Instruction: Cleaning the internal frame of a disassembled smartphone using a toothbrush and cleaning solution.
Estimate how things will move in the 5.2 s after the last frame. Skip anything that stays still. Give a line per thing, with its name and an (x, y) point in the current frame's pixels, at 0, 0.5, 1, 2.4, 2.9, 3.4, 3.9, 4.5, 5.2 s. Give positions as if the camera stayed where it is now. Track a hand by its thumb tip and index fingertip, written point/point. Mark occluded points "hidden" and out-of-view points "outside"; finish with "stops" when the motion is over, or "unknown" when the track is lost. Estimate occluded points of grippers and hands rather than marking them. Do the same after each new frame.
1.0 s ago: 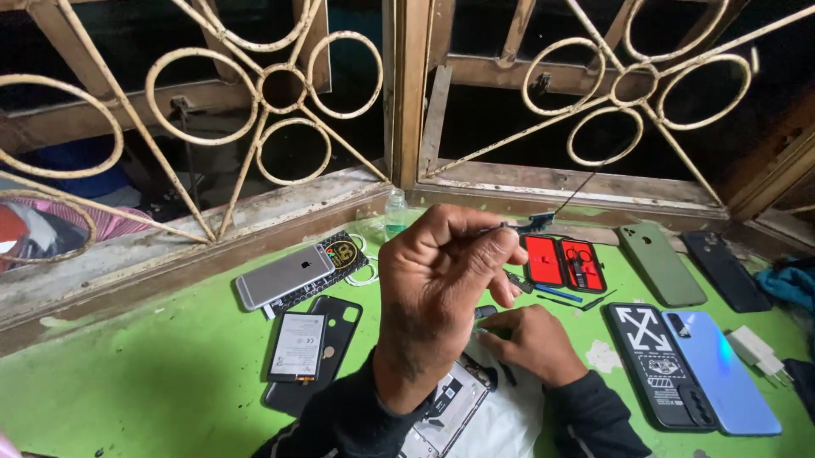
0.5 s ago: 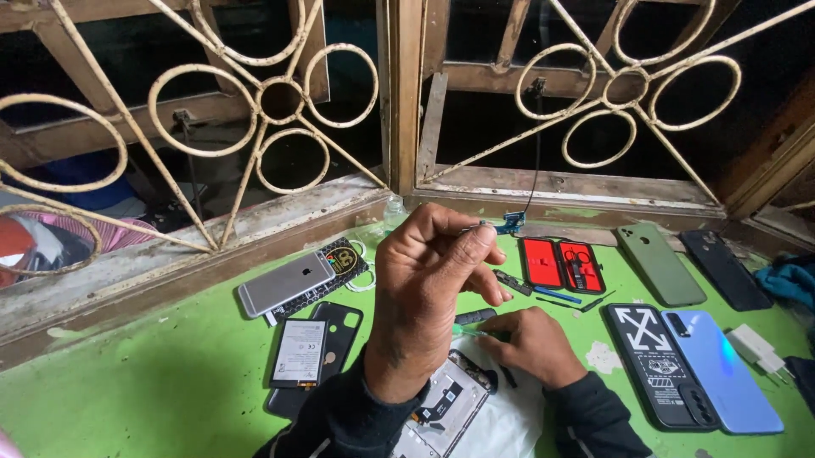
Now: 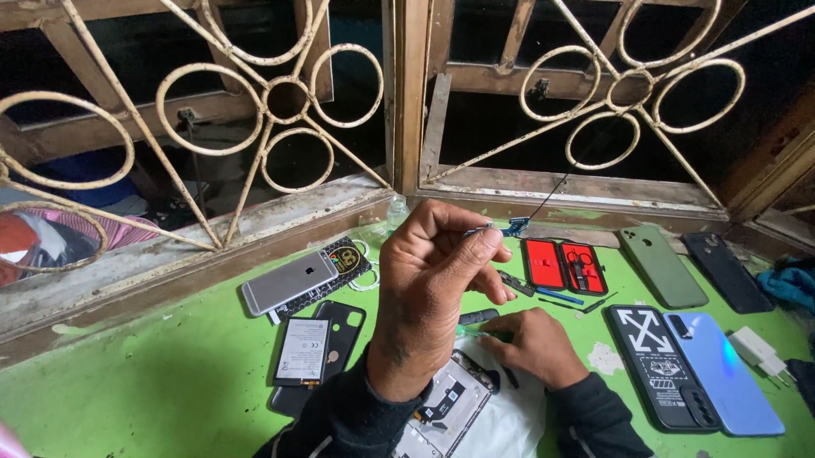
small blue circuit board with antenna wire: (508, 229) (506, 230) (487, 207) (507, 227) (513, 234) (546, 231) (575, 250) (561, 256) (545, 252)
left hand: (496, 235)/(487, 236) (494, 236)/(494, 224) (488, 233)/(476, 215) (511, 238)/(512, 230) (513, 243)/(513, 237) (524, 259)/(538, 222) (524, 278)/(577, 233) (541, 260)/(567, 245) (543, 262)/(547, 251)
right hand: (482, 340)/(480, 330) (482, 340)/(480, 331) (483, 340)/(478, 330) (484, 342)/(477, 337) (486, 342)/(481, 333) (489, 343)/(486, 335) (492, 345)/(502, 343) (486, 342)/(508, 349) (485, 339)/(510, 349)

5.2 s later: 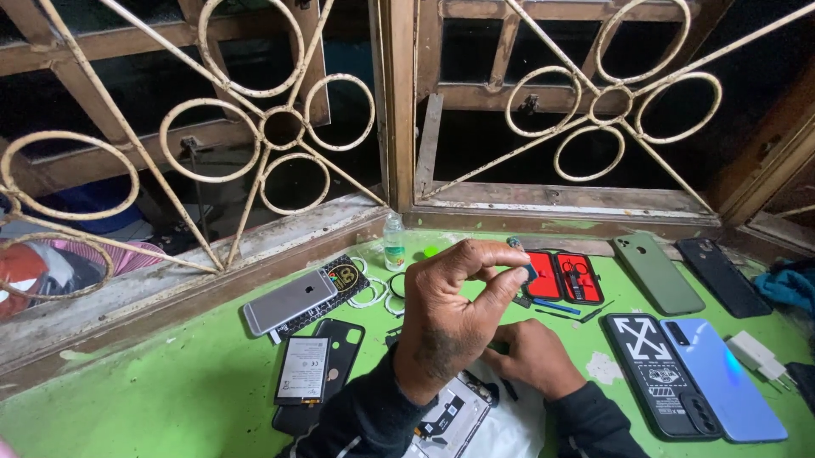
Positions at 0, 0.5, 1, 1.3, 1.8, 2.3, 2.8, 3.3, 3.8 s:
small blue circuit board with antenna wire: (525, 263) (511, 260) (500, 263) (505, 263) (513, 266) (521, 269) (513, 269) stops
left hand: (523, 273)/(526, 262) (508, 272)/(489, 241) (501, 277)/(500, 248) (505, 277)/(507, 244) (515, 274)/(507, 259) (519, 278)/(508, 274) (512, 274)/(502, 267) (503, 268)/(502, 254) (503, 268)/(496, 265)
right hand: (483, 351)/(508, 360) (479, 352)/(481, 350) (480, 352)/(504, 361) (482, 353)/(504, 361) (483, 353)/(499, 362) (481, 353)/(501, 361) (482, 352)/(483, 351) (483, 353)/(474, 342) (483, 353)/(476, 345)

